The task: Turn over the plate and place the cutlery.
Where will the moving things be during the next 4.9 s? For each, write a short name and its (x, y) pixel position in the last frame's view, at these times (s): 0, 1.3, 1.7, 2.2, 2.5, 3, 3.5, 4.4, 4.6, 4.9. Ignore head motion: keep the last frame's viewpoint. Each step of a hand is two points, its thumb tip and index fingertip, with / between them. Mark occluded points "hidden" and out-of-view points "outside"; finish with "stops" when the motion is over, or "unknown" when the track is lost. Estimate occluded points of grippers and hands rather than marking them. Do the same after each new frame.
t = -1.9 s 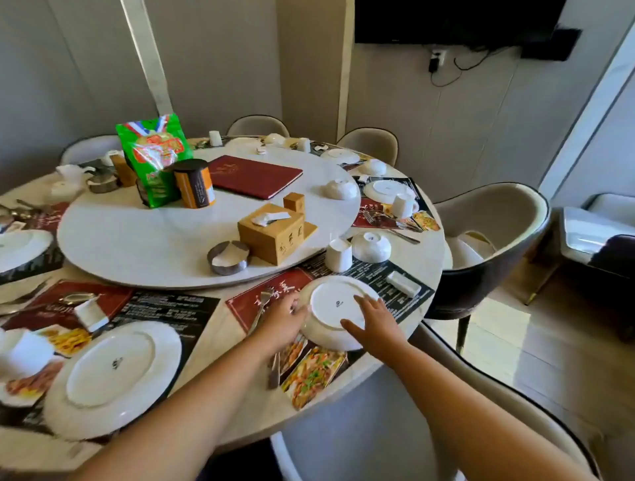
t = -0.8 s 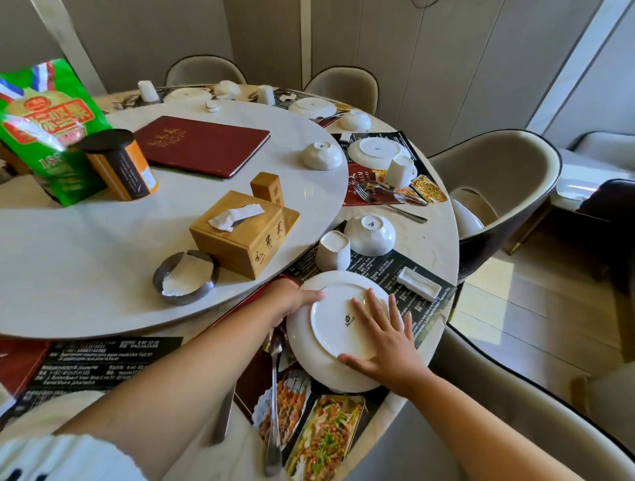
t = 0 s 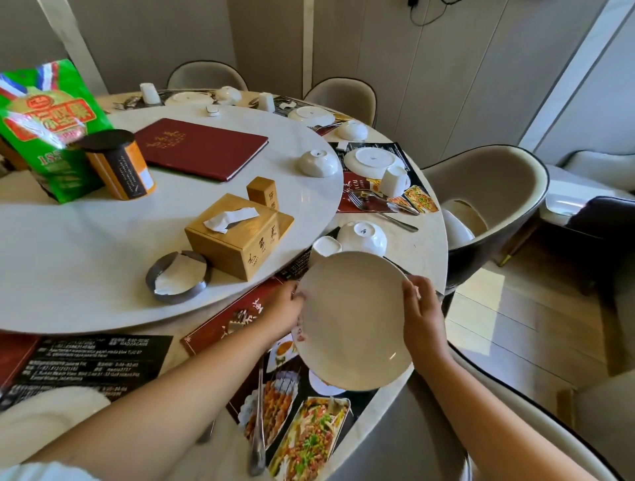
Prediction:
white plate: (355, 320) (337, 345) stops
white cup: (324, 249) (324, 249) (333, 262) (342, 244) (337, 253) (338, 259) stops
metal spoon: (259, 412) (259, 412) (259, 412) (259, 412) (259, 412) (259, 412) (259, 412) (258, 385) (274, 367) (353, 325)
metal fork: (207, 431) hidden hidden hidden hidden hidden hidden (219, 374) (213, 383) (213, 375)
left hand: (301, 289)/(304, 285) (352, 253)/(335, 224) (338, 266)/(327, 247) (349, 244)/(334, 239) (350, 263)/(326, 235) (347, 275)/(332, 241) (266, 312)/(247, 293) (211, 378)/(218, 380) (219, 375)/(210, 377) (220, 368)/(210, 364)
right hand: (406, 279)/(396, 279) (388, 295)/(401, 272) (392, 288)/(396, 269) (401, 284)/(419, 267) (398, 297)/(417, 276) (395, 299)/(413, 279) (383, 319)/(385, 309) (254, 376)/(259, 364) (268, 368)/(273, 381) (349, 327)/(351, 332)

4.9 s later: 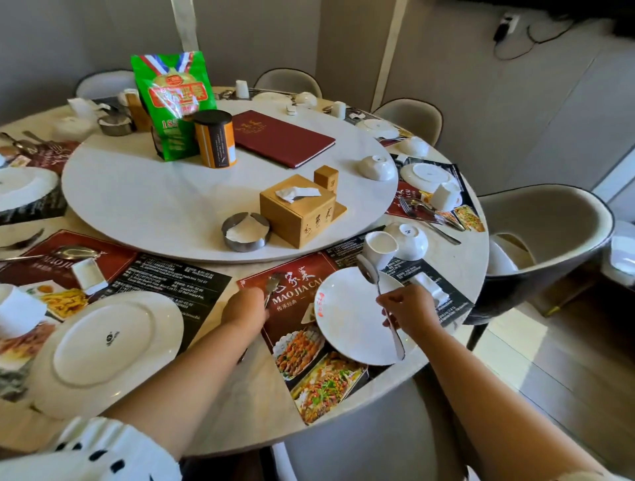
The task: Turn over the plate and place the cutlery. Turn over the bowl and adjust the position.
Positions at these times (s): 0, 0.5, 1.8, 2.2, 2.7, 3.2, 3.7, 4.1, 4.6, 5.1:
white cup: (379, 250) (379, 250) (379, 250) (379, 250) (379, 250) (379, 250) (383, 242) (376, 236) (386, 224) (389, 225)
metal fork: (261, 309) (304, 311) (362, 321) stops
white bowl: (406, 240) (406, 240) (406, 240) (408, 239) (422, 224) (415, 241) (408, 243) (415, 239) (431, 214) (430, 222)
left hand: (265, 309)/(257, 304) (302, 300)/(306, 304) (453, 264)/(442, 255) (424, 242)/(402, 229) (424, 214)/(411, 213) (422, 221)/(404, 235) (407, 233)/(374, 219) (400, 238)/(368, 224) (406, 225)/(377, 218) (402, 239)/(366, 234)
right hand: (380, 301)/(381, 307) (382, 306)/(394, 314) (456, 256)/(454, 241) (428, 263)/(406, 216) (438, 227)/(426, 219) (416, 215)/(406, 203) (417, 211)/(410, 219) (433, 221)/(425, 226) (449, 209)/(444, 211) (452, 213)/(443, 214)

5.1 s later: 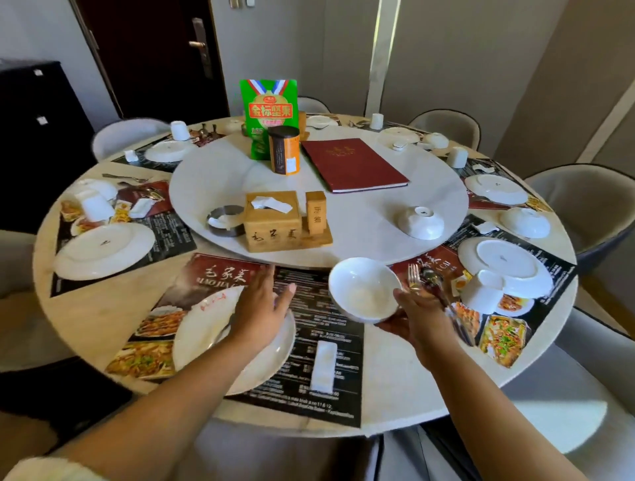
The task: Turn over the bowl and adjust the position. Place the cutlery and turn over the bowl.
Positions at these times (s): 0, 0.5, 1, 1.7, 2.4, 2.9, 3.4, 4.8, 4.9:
white chopstick rest: (323, 367) (323, 367) (323, 367) (323, 367) (325, 343) (319, 291) (311, 284) stops
white bowl: (365, 290) (200, 264) (197, 267) stops
metal fork: (417, 286) (417, 286) (417, 286) (417, 286) (417, 286) (417, 286) (417, 286) (400, 315) (398, 316)
metal spoon: (446, 303) (446, 303) (446, 303) (446, 303) (446, 303) (446, 303) (446, 303) (426, 311) (425, 309)
left hand: (291, 281)/(269, 259) (140, 301)/(140, 283) (132, 302)/(134, 284) (286, 341)/(287, 313) (318, 342)/(326, 326) (311, 288)/(313, 279) (320, 279)/(313, 257) (423, 301)/(414, 302) (420, 302)/(412, 303)
right hand: (394, 292)/(390, 290) (215, 265)/(225, 264) (211, 265)/(219, 270) (337, 286)/(333, 288) (344, 285)/(364, 251) (348, 298)/(357, 264) (362, 282)/(378, 246) (450, 298)/(442, 297) (450, 297)/(442, 296)

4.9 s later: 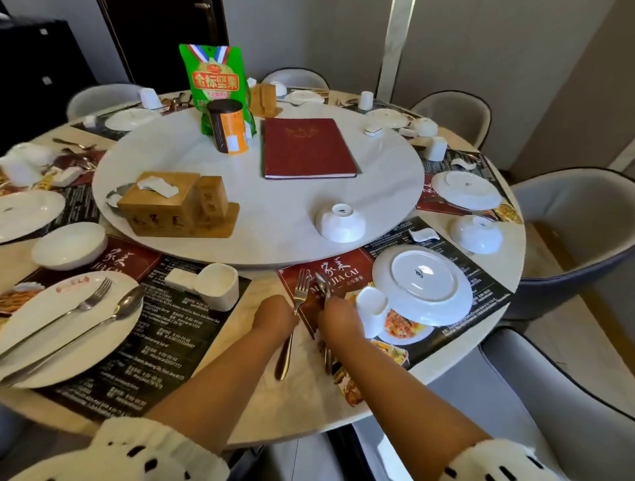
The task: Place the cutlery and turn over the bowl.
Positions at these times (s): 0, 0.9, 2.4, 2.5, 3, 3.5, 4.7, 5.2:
metal fork: (294, 322) (256, 355) stops
metal spoon: (325, 319) (288, 351) stops
white bowl: (340, 222) (340, 222) (340, 222) (340, 222) (338, 214) (347, 210) (345, 219) (337, 269)
left hand: (295, 314)/(291, 314) (269, 316)/(257, 319) (327, 190)/(330, 198) (328, 188)/(326, 192) (326, 192)/(325, 196) (342, 180)/(331, 193) (321, 216)/(306, 210) (302, 261)/(292, 245)
right hand: (329, 313)/(328, 309) (317, 299)/(334, 289) (355, 224)/(373, 196) (338, 231)/(357, 189) (329, 229)/(340, 195) (377, 179)/(356, 188) (367, 221)/(365, 222) (360, 265)/(357, 265)

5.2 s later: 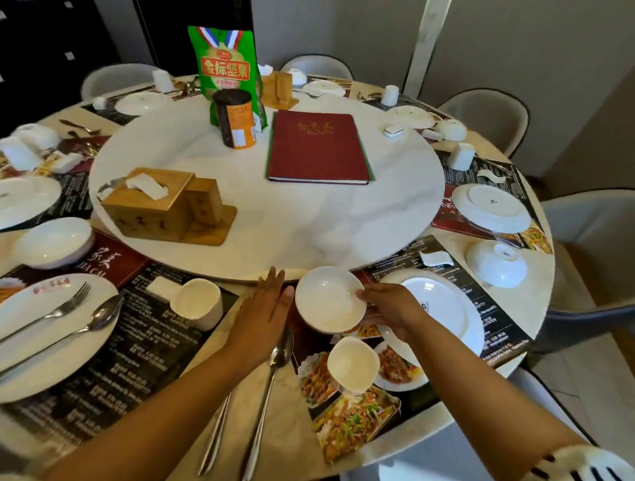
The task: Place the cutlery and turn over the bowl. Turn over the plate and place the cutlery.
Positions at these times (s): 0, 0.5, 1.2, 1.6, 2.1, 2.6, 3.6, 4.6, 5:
white bowl: (330, 299) (324, 305) (328, 311) stops
white plate: (433, 315) (433, 315) (425, 315) (422, 317) (438, 296) (457, 301) (431, 331) stops
white chopstick rest: (437, 258) (437, 258) (437, 258) (437, 258) (437, 258) (437, 258) (437, 258) (426, 252) (421, 260)
left hand: (290, 289)/(283, 266) (306, 289)/(299, 265) (400, 276)/(404, 281) (397, 278)/(390, 281) (406, 262)/(412, 262) (433, 258)/(414, 262) (434, 257)/(417, 254) (433, 254)/(434, 237) (421, 255)/(419, 249)
right hand: (358, 294)/(355, 291) (348, 296)/(346, 299) (425, 328)/(457, 291) (419, 331)/(450, 290) (439, 332)/(452, 294) (527, 281)/(510, 282) (478, 300)/(481, 312) (460, 292)/(462, 301) (459, 295)/(463, 307)

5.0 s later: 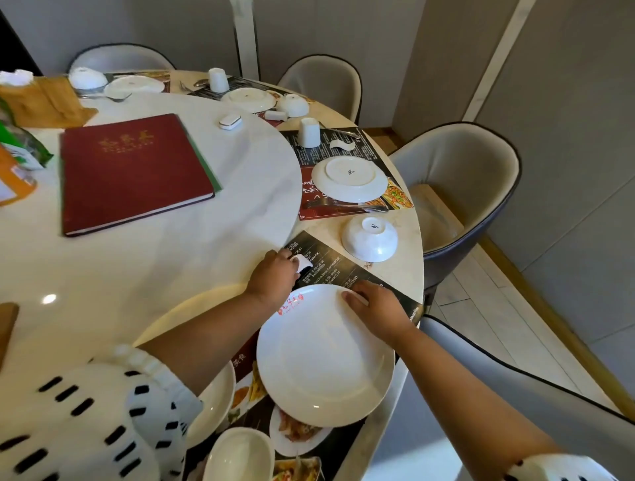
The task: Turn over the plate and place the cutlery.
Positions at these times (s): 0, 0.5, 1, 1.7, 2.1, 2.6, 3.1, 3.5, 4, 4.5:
metal fork: hidden outside outside outside outside outside outside outside outside (241, 452)
metal spoon: outside outside outside outside outside outside outside outside (338, 326) (336, 319)
white cup: (239, 457) (239, 457) (252, 436) (324, 234) (319, 238) stops
white chopstick rest: (301, 263) (296, 269) (289, 270) stops
left hand: (295, 264)/(293, 255) (283, 271)/(284, 254) (231, 305)/(225, 284) (302, 285)/(296, 263) (295, 281)/(293, 263) (155, 422)/(160, 370) outside outside outside (245, 480)/(231, 473)
right hand: (345, 293)/(353, 303) (310, 316)/(311, 302) outside/(221, 419) (306, 238)/(324, 210) (302, 246)/(326, 213) (221, 405)/(215, 402) outside outside (340, 336)/(349, 357) (343, 330)/(352, 343)

